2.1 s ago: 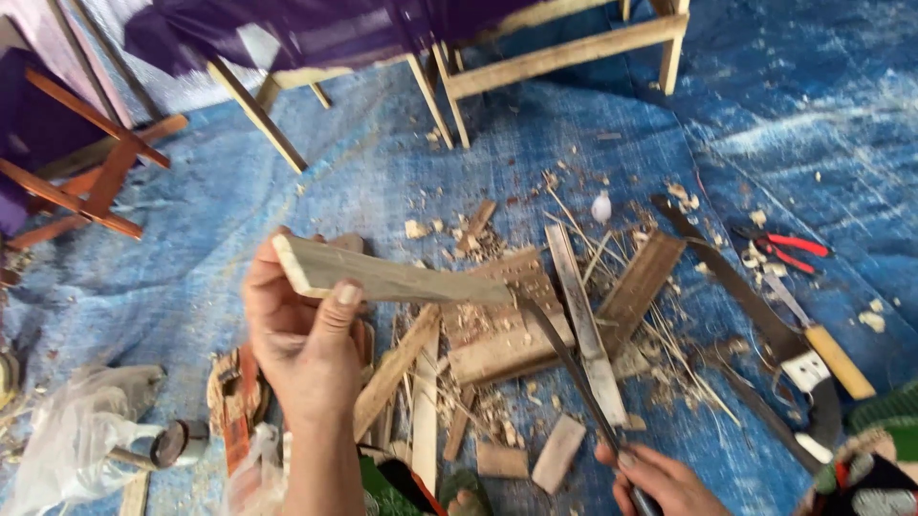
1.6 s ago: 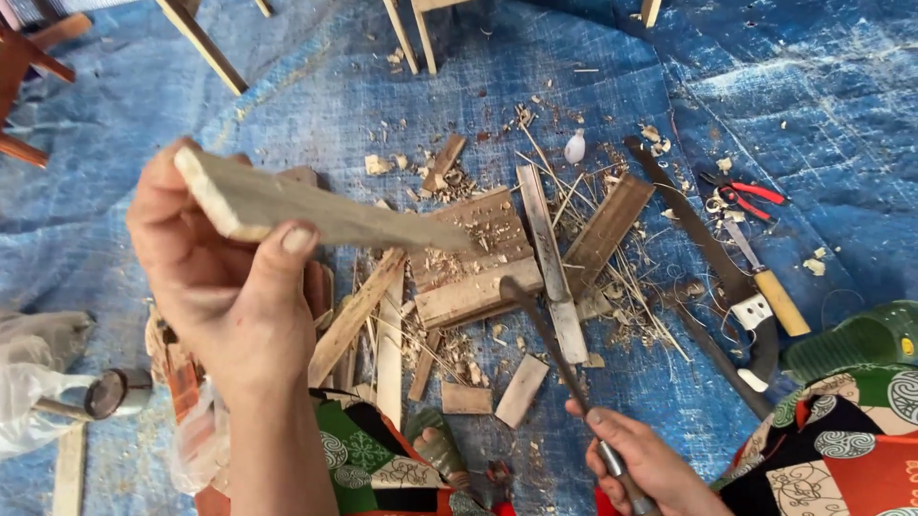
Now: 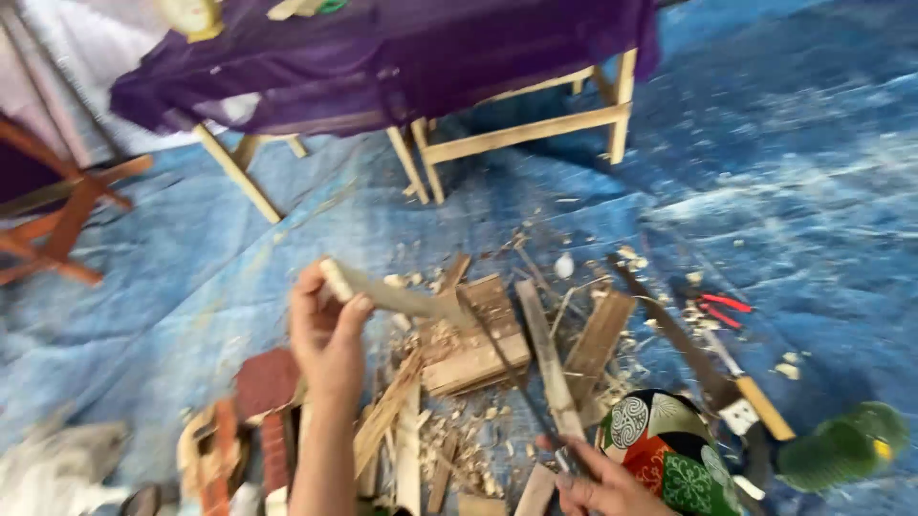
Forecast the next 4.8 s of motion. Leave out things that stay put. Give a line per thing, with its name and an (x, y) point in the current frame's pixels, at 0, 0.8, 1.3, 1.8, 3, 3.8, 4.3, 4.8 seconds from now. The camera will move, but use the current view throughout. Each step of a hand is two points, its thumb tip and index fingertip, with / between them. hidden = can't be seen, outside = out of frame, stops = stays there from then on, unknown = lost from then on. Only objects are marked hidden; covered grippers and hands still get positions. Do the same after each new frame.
pale wooden slat: (394, 298) (447, 300) (439, 305) (433, 298) (427, 304) (432, 302) (430, 301) (426, 297)
hooked machete knife: (524, 391) (476, 356) (471, 369) (450, 365) (438, 379) (449, 373) (476, 370) (458, 371)
left hand: (365, 310)/(327, 272) (422, 324)/(384, 287) (408, 325)/(374, 291) (406, 326)/(371, 291) (396, 328)/(366, 296) (399, 321)/(370, 286) stops
right hand: (562, 480)/(533, 443) (517, 449)/(486, 412) (520, 467)/(488, 427) (513, 481)/(480, 436) (514, 503)/(476, 451) (515, 485)/(479, 439) (526, 472)/(493, 427) (512, 473)/(488, 433)

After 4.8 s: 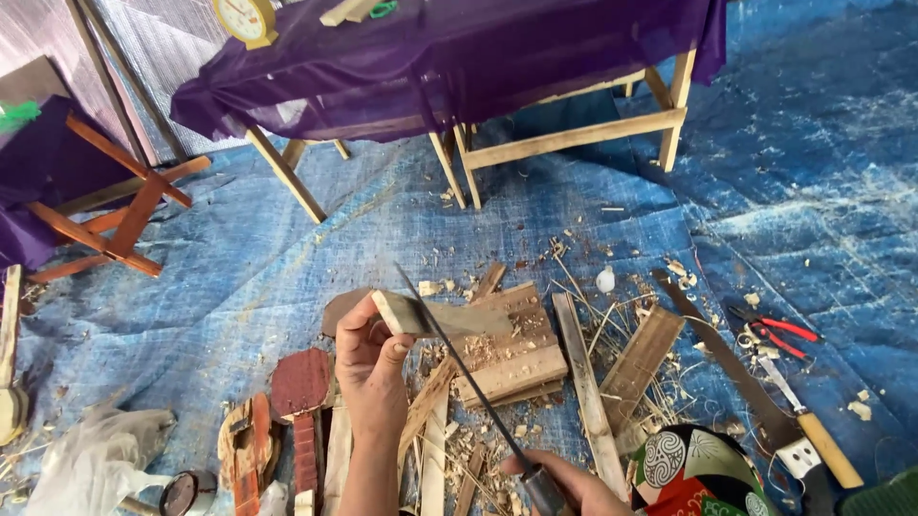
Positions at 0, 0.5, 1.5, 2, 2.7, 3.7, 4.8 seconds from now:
pale wooden slat: (443, 318) (437, 338) (480, 391) (481, 430) (477, 450) (448, 322) (432, 325)
hooked machete knife: (476, 390) (612, 388) (528, 408) (482, 469) (566, 491) (568, 401) (482, 393)
left hand: (412, 340)/(381, 301) (432, 354)/(382, 309) (476, 422)/(430, 366) (468, 485)/(415, 432) (476, 486)/(425, 431) (413, 334)/(363, 279) (391, 351)/(342, 303)
right hand: (529, 505)/(505, 459) (650, 499)/(622, 496) (557, 474)/(541, 438) outside/(527, 515) outside (591, 476)/(580, 416) (513, 442)/(490, 406)

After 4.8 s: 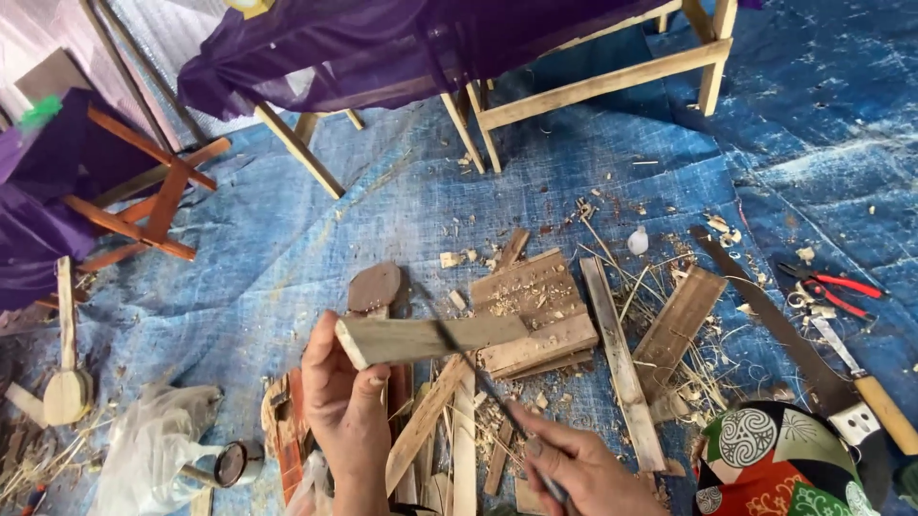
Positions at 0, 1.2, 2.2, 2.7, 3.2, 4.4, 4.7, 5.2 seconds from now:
pale wooden slat: (430, 337) (428, 346) (415, 359) (436, 406) (502, 426) (505, 415) stops
hooked machete knife: (495, 398) (484, 394) (508, 404) (598, 422) (555, 473) (537, 472) (524, 473) (511, 478)
left hand: (385, 372)/(330, 320) (403, 381)/(347, 327) (397, 385)/(332, 335) (450, 457)/(396, 366) (523, 461)/(491, 391) (509, 459)/(467, 405) (487, 455)/(448, 404) (479, 456)/(440, 403)
right hand: (529, 454)/(505, 410) (499, 443)/(494, 437) (516, 453)/(504, 443) (652, 464)/(584, 481) outside/(530, 424) (532, 514)/(510, 418) outside/(497, 420) outside/(481, 426)

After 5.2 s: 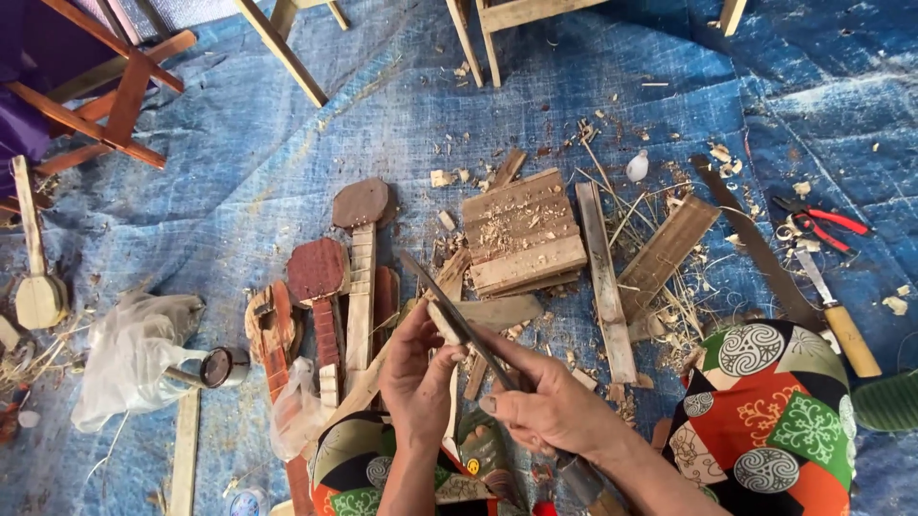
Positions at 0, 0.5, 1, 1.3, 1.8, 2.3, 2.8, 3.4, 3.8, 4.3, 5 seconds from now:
right hand: (489, 405)/(468, 321) (488, 409)/(469, 328) (493, 414)/(475, 330) (500, 419)/(478, 327) (502, 415)/(486, 332) (509, 413)/(492, 332) (509, 412)/(490, 336) (510, 421)/(488, 333) (507, 421)/(485, 329) (505, 418)/(484, 337) (509, 414)/(493, 335)

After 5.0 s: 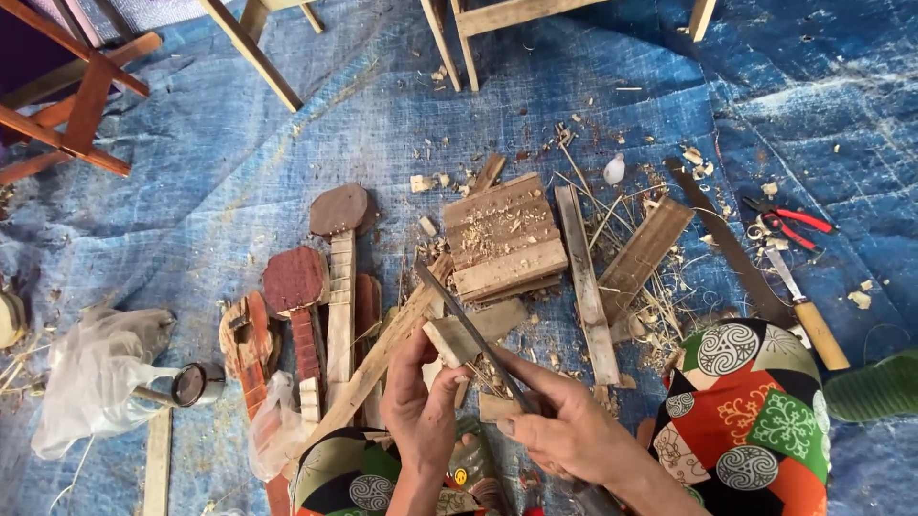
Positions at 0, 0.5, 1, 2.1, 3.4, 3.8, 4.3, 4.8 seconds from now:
pale wooden slat: (476, 327) (472, 324) (475, 333) (477, 336) (508, 348) (507, 351) (493, 334) (482, 327)
hooked machete knife: (506, 377) (505, 372) (507, 385) (524, 387) (564, 382) (550, 393) (572, 400) (586, 384)
left hand: (467, 370)/(426, 326) (461, 366)/(420, 323) (468, 375)/(428, 329) (463, 373)/(425, 331) (505, 363)/(501, 339) (481, 359)/(508, 335) (452, 348)/(460, 328) (430, 354)/(412, 321)
right hand: (511, 433)/(491, 352) (514, 435)/(492, 350) (506, 442)/(484, 353) (509, 408)/(500, 349) (586, 392)/(542, 348) (568, 402)/(527, 362) (572, 389)/(543, 384) (570, 401)/(571, 382)

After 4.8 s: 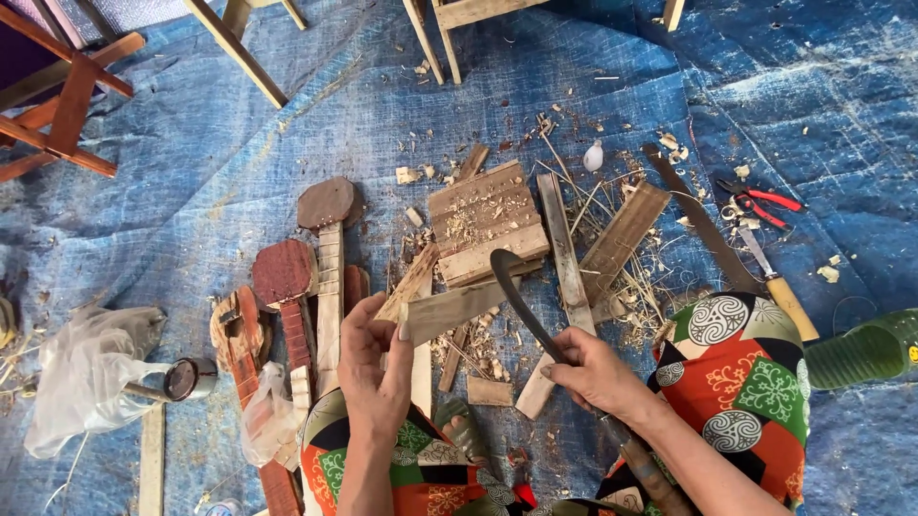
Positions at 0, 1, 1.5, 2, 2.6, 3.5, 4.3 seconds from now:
pale wooden slat: (456, 305) (445, 331) (442, 325) (435, 317) stops
hooked machete knife: (562, 358) (489, 365) (462, 396) (453, 385) (453, 378) (461, 378) (464, 370)
left hand: (405, 334)/(386, 302) (383, 360)/(390, 348) (381, 372)/(382, 356) (372, 359)/(374, 348) (386, 354)/(374, 345) (381, 345)/(382, 339) (389, 347)/(388, 340)
right hand: (548, 375)/(548, 357) (494, 392)/(499, 402) (488, 423)/(488, 418) (484, 422)/(479, 409) (476, 418)/(486, 421) (476, 408)/(484, 410) (482, 408)/(486, 404)

